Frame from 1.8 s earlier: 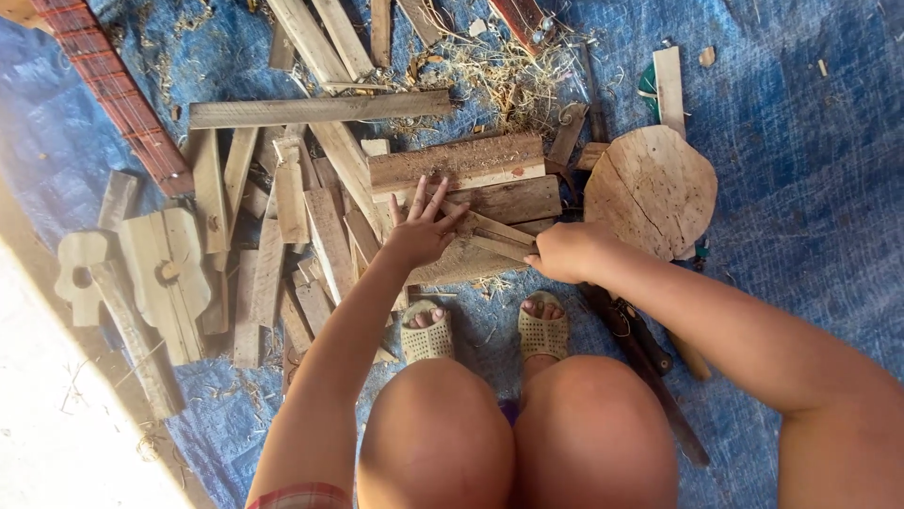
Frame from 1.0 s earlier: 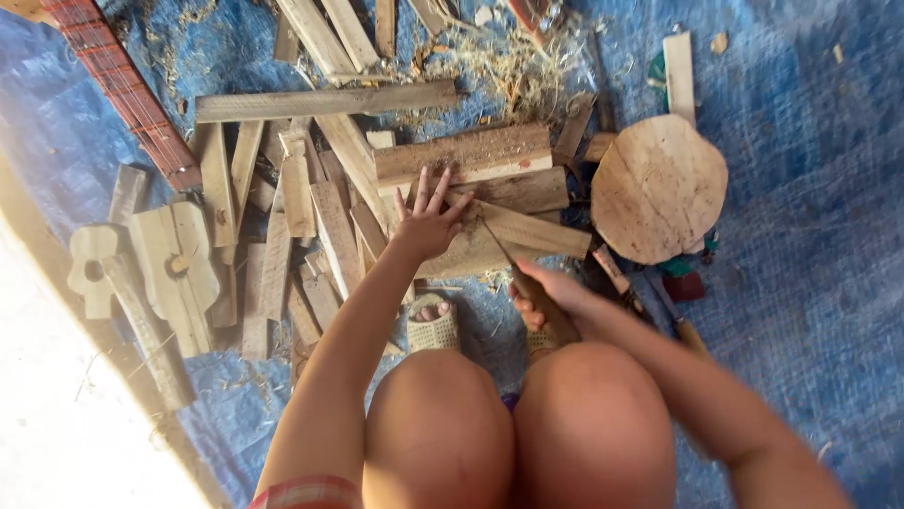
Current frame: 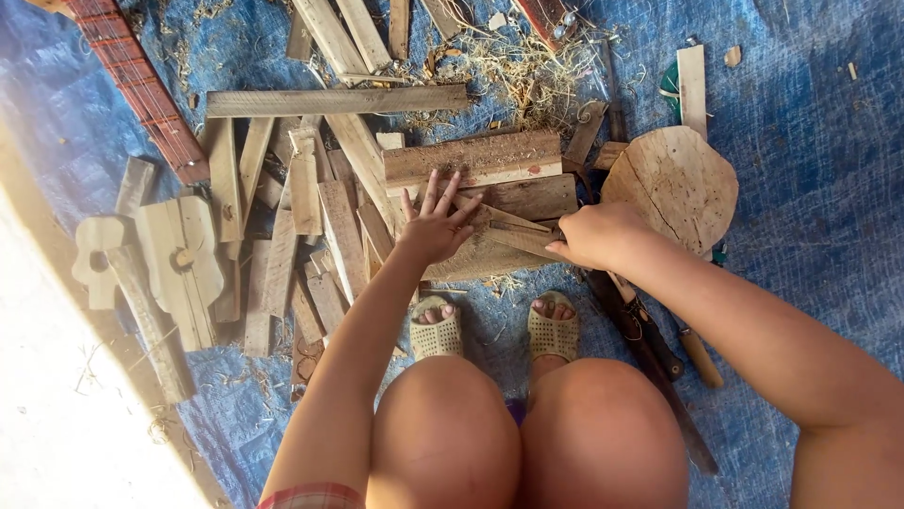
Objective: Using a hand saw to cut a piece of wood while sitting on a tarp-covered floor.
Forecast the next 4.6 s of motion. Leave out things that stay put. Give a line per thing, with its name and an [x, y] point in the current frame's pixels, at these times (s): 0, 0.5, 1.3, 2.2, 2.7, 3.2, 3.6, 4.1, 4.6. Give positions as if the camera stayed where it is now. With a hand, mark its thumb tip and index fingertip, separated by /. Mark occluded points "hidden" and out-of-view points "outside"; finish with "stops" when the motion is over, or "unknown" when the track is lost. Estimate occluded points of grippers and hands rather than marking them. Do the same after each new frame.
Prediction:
long wooden slat with carved recesses: [514, 233] [517, 230] [511, 222] [520, 225] [518, 227] [519, 205] stops
metal file with dark wooden handle: [551, 236] [551, 221] [543, 232] [539, 258] [537, 269] [526, 257] [545, 250] [549, 233] [536, 263]
right hand: [554, 241]/[581, 234] [545, 225]/[588, 240] [550, 245]/[569, 237] [538, 285]/[565, 255] [539, 280]/[557, 282] [527, 262]/[538, 275] [546, 258]/[566, 261] [555, 234]/[573, 230] [519, 244]/[529, 283]

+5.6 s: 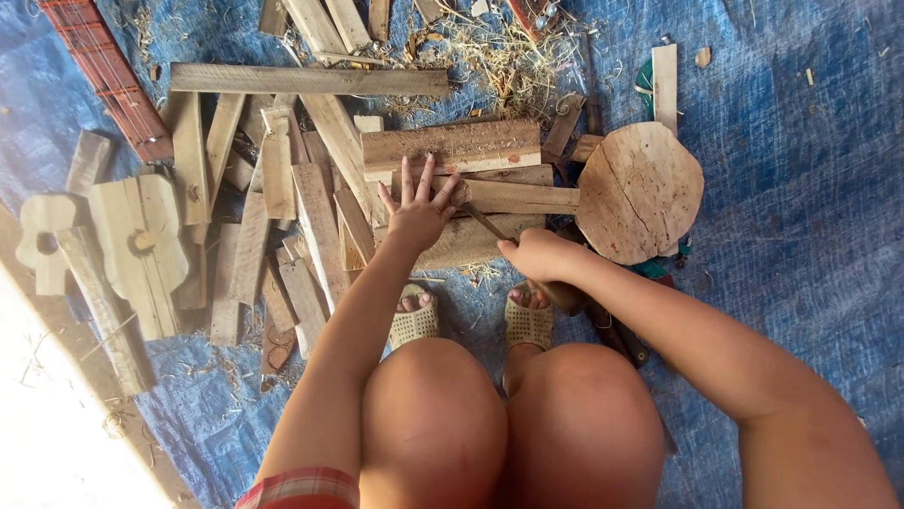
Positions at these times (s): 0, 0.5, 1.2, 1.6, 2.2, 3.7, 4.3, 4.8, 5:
long wooden slat with carved recesses: [497, 197] [497, 192] [497, 193] [497, 195] [500, 194] [484, 217] stops
metal file with dark wooden handle: [517, 252] [524, 244] [524, 222] [523, 227] [520, 250] [527, 236] [517, 222] [531, 266] [573, 280]
left hand: [454, 205]/[457, 175] [453, 203]/[455, 171] [452, 204]/[455, 173] [452, 205]/[455, 174] [452, 203]/[456, 172] [442, 219]/[445, 188] [441, 218]/[448, 185] [441, 226]/[447, 180] [433, 224]/[440, 190]
right hand: [505, 237]/[525, 269] [517, 244]/[534, 259] [525, 229]/[554, 237] [524, 230]/[551, 242] [513, 243]/[532, 271] [530, 243]/[555, 243] [531, 223]/[544, 223] [530, 240]/[516, 276] [577, 260]/[557, 291]

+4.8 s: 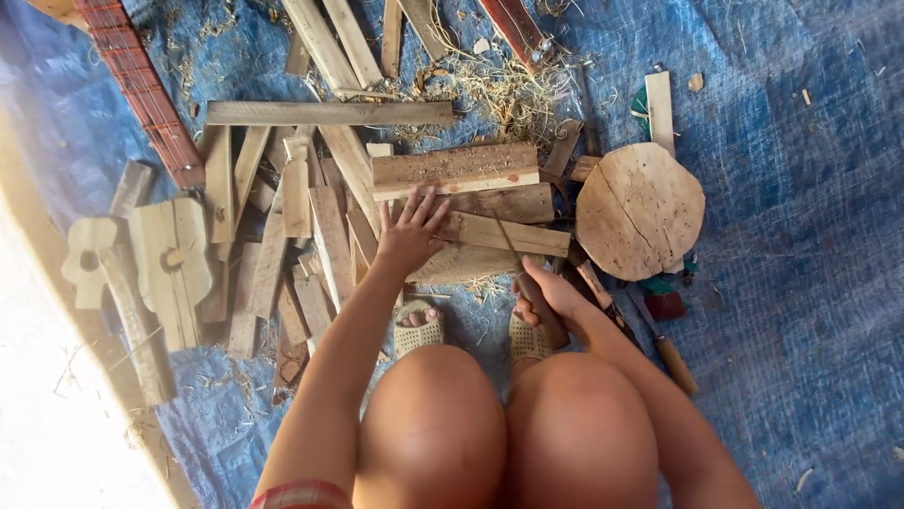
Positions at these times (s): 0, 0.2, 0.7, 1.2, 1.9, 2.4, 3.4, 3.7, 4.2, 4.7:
long wooden slat with carved recesses: [487, 232] [484, 235] [421, 206] [466, 235] [454, 227] [453, 223] [489, 221] [490, 235] stops
metal file with dark wooden handle: [530, 283] [572, 297] [605, 331] [619, 285] [645, 285] stops
small gray piece of sandpaper: hidden hidden hidden hidden hidden hidden [644, 231] [511, 217] [469, 256] [505, 225]
left hand: [444, 246]/[449, 202] [436, 244]/[442, 212] [376, 249]/[368, 251] [426, 264]/[422, 253] [399, 274]/[383, 239] [394, 262]/[392, 270] [429, 264]/[423, 273] [427, 275]/[428, 273] [434, 274]/[431, 270] [438, 275]/[434, 273]
right hand: [527, 257]/[515, 293] [574, 276]/[556, 307] [601, 320]/[587, 338] [608, 298]/[613, 306] [660, 305]/[661, 309] [649, 322]/[661, 320] [621, 248]/[624, 218] [507, 229]/[498, 217] [478, 274]/[462, 265] [515, 238]/[509, 228]

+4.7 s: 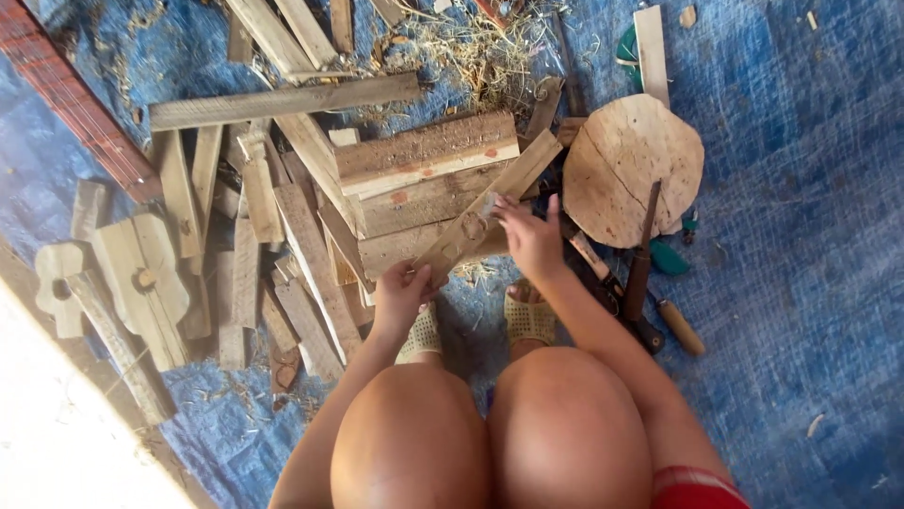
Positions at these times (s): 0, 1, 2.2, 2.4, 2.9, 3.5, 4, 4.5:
small gray piece of sandpaper: [493, 205] [505, 202] [467, 229] [458, 237] [489, 198] [470, 215] [521, 177] [499, 226]
right hand: [505, 218]/[497, 208] [518, 214]/[509, 202] [480, 227]/[468, 220] [466, 242]/[456, 232] [506, 205]/[496, 193] [485, 211]/[474, 200] [532, 188]/[529, 177] [503, 234]/[491, 220]

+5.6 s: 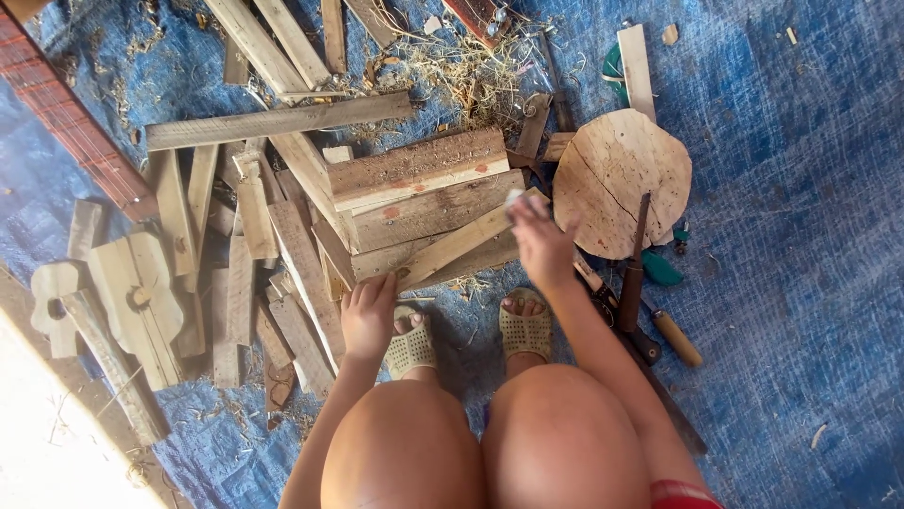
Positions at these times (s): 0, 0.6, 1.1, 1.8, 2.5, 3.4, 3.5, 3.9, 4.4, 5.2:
long wooden slat with carved recesses: [455, 245] [456, 247] [461, 245] [464, 248] [464, 244] [473, 257] [478, 252] [455, 241] [426, 247] [426, 247]
small gray piece of sandpaper: [517, 202] [525, 204] [528, 201] [517, 202] [451, 235] [488, 231] [469, 271] [515, 239] [543, 264] [556, 287]
left hand: [394, 286]/[395, 273] [423, 308]/[395, 275] [414, 294]/[398, 274] [407, 294]/[405, 280] [420, 311]/[412, 318] [420, 313]/[415, 324] [422, 310]/[417, 321] [414, 301]/[409, 304] [361, 315]/[346, 304] [270, 261]/[244, 251]
right hand: [513, 226]/[507, 208] [520, 227]/[517, 210] [517, 221]/[514, 210] [513, 224]/[509, 208] [461, 250]/[448, 236] [523, 241]/[501, 227] [476, 291]/[468, 269] [516, 253]/[507, 237] [561, 282]/[551, 268] [581, 296]/[590, 282]

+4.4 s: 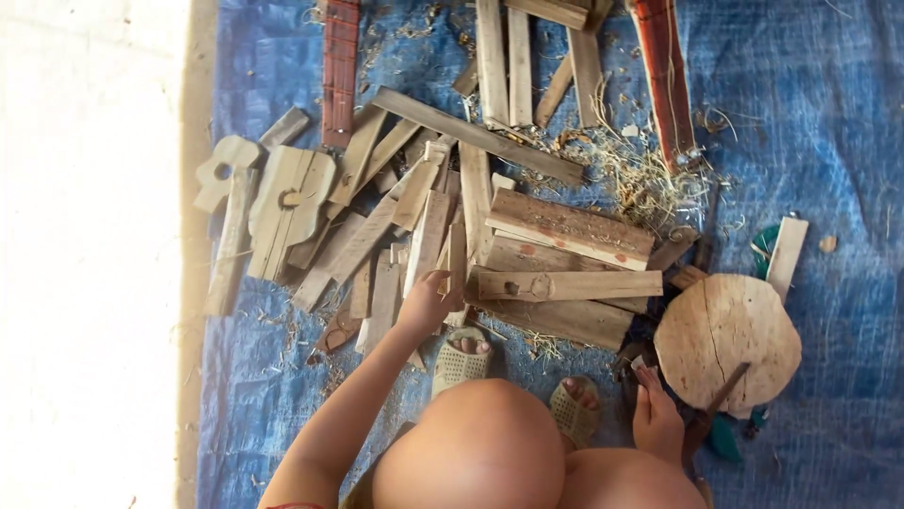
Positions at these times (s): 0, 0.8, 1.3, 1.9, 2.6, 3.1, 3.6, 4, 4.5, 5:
long wooden slat with carved recesses: [565, 286] [565, 286] [593, 292] [578, 300] stops
metal file with dark wooden handle: [708, 413] [708, 413] [708, 413] [708, 413] [745, 411] [759, 413] stops
small gray piece of sandpaper: [640, 368] [627, 393] [620, 407] [620, 407] [620, 407] [620, 407] [620, 407] [620, 407] [620, 407] hidden
short notched wooden piece: [420, 187] [429, 164] [451, 155] [600, 218] [639, 217] [633, 219] [630, 222] [625, 220] [618, 213] [609, 203]
long-handled billhook with curved blade: [633, 432] [633, 432] [633, 432] [633, 432] [633, 432] [640, 453] [703, 473] [712, 490] [689, 435] [628, 317]
round cracked wooden slab: [727, 344] [727, 344] [727, 344] [727, 344] [727, 344] [727, 344] [773, 347] [805, 347] stops
left hand: [456, 295]/[448, 276] [413, 199]/[400, 177] [438, 193]/[422, 174] [574, 222]/[566, 207] [583, 213]/[586, 212] [580, 211]/[578, 212] [579, 215]/[573, 216] [579, 213]/[573, 215] [578, 210]/[575, 203] [573, 206]/[571, 203]
right hand: [638, 394]/[636, 375] [627, 414]/[641, 409] [602, 327]/[624, 295] [590, 338]/[615, 311] [696, 418]/[723, 429] [623, 394]/[654, 397] [681, 422]/[705, 428] [712, 472]/[725, 474] [696, 439]/[674, 445] [637, 321]/[620, 341]

